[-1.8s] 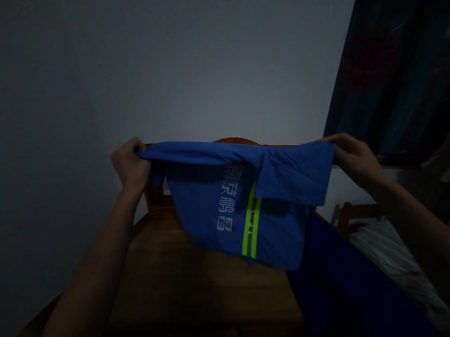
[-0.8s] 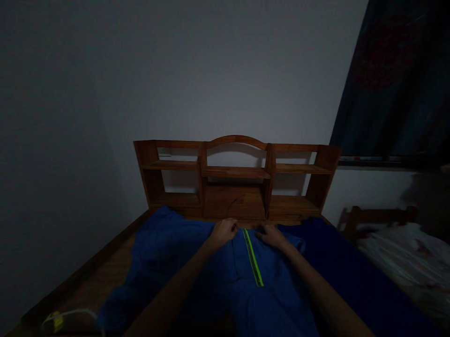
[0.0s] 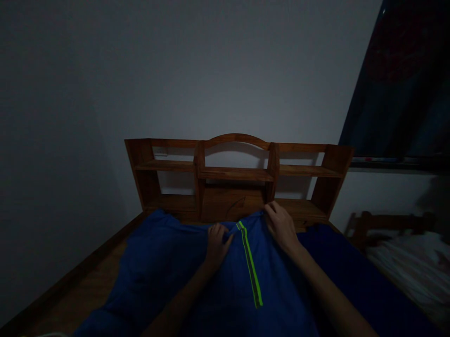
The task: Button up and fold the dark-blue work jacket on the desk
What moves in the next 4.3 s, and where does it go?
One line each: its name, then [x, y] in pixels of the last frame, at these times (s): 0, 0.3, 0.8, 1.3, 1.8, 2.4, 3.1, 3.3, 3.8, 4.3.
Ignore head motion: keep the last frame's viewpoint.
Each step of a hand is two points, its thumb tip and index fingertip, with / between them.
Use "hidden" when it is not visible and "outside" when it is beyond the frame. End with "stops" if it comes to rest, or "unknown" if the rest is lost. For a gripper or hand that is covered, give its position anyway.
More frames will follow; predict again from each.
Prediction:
blue work jacket with neon stripe: [214, 276] [194, 272] [199, 277] [203, 257] [206, 253] [211, 257] [209, 263] [210, 265] [210, 267] [210, 275]
left hand: [232, 235]/[228, 234] [241, 275]/[237, 266] [237, 285]/[223, 281] [243, 254]/[243, 254] [251, 266]/[249, 255] [247, 261]/[247, 253] [246, 262]/[247, 257] [246, 263]/[247, 256] [246, 258]/[246, 253] [248, 257]/[250, 250]
right hand: [268, 216]/[263, 210] [287, 325]/[278, 312] [257, 266]/[253, 259] [267, 213]/[263, 200] [256, 264]/[253, 255] [253, 259]/[253, 255] [253, 260]/[251, 257] [254, 260]/[251, 257] [253, 261]/[252, 256] [252, 256]/[251, 248]

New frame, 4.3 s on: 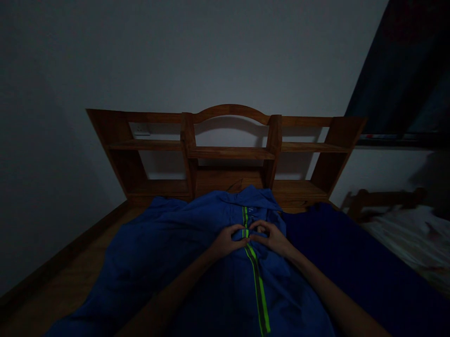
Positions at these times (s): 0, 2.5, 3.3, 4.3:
blue work jacket with neon stripe: [207, 260] [198, 264] [203, 263] [203, 267]
left hand: [249, 240]/[249, 232] [224, 249]/[225, 235] [223, 240]/[222, 234] [222, 232]/[223, 230]
right hand: [253, 238]/[251, 230] [237, 212]/[235, 195] [232, 231]/[230, 229] [230, 232]/[230, 230]

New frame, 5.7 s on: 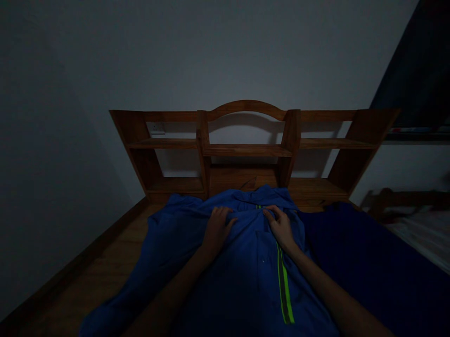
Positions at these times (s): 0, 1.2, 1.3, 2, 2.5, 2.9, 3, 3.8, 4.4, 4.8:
left hand: [236, 219]/[233, 214] [242, 234]/[241, 231] [242, 233]/[242, 234] [241, 231]/[242, 230] [241, 229]/[242, 228] [241, 231]/[242, 230] [242, 232]/[242, 231] [241, 232]/[242, 229] [245, 234]/[242, 227] [245, 231]/[244, 224]
right hand: [266, 210]/[264, 211] [249, 231]/[248, 229] [248, 231]/[248, 229] [248, 232]/[248, 230] [247, 231]/[248, 230] [247, 232]/[249, 230] [247, 231]/[248, 230] [247, 233]/[248, 231] [248, 231]/[248, 229] [249, 228]/[248, 229]

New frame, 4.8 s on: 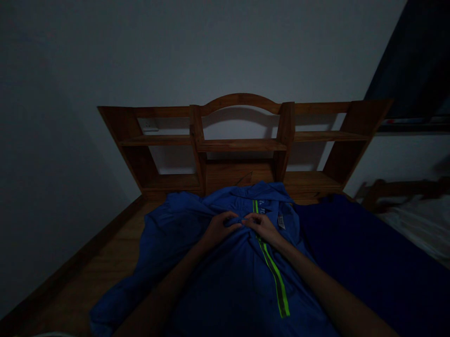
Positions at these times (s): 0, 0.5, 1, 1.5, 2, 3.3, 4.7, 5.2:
left hand: [240, 225]/[239, 219] [238, 223]/[240, 218] [239, 223]/[238, 220] [238, 221]/[235, 216] [233, 223]/[227, 221] [237, 231]/[237, 227] [235, 232]/[236, 230] [236, 229]/[236, 225]
right hand: [245, 222]/[243, 223] [247, 222]/[243, 222] [243, 226]/[243, 221] [257, 216]/[253, 212] [259, 216]/[257, 214] [242, 226]/[242, 225] [241, 229]/[242, 227] [241, 232]/[242, 230]

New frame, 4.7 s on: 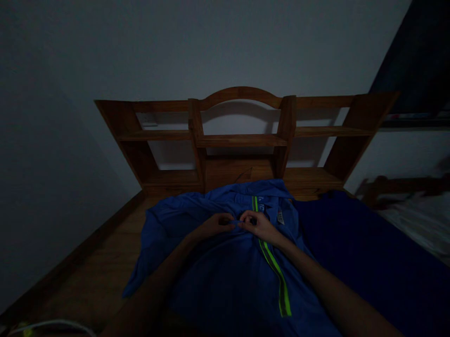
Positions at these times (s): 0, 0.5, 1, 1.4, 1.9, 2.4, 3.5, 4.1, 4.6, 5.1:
left hand: [234, 227]/[236, 225] [235, 224]/[235, 221] [236, 225]/[236, 220] [235, 225]/[235, 220] [234, 222]/[233, 218] [236, 220]/[229, 215] [237, 218]/[238, 214] [239, 225]/[238, 221] [240, 225]/[239, 223] [241, 226]/[237, 219]
right hand: [240, 225]/[241, 223] [240, 227]/[241, 225] [241, 224]/[240, 223] [241, 224]/[240, 223] [241, 225]/[240, 220] [243, 221]/[244, 219] [243, 217]/[244, 213] [242, 224]/[242, 219] stops

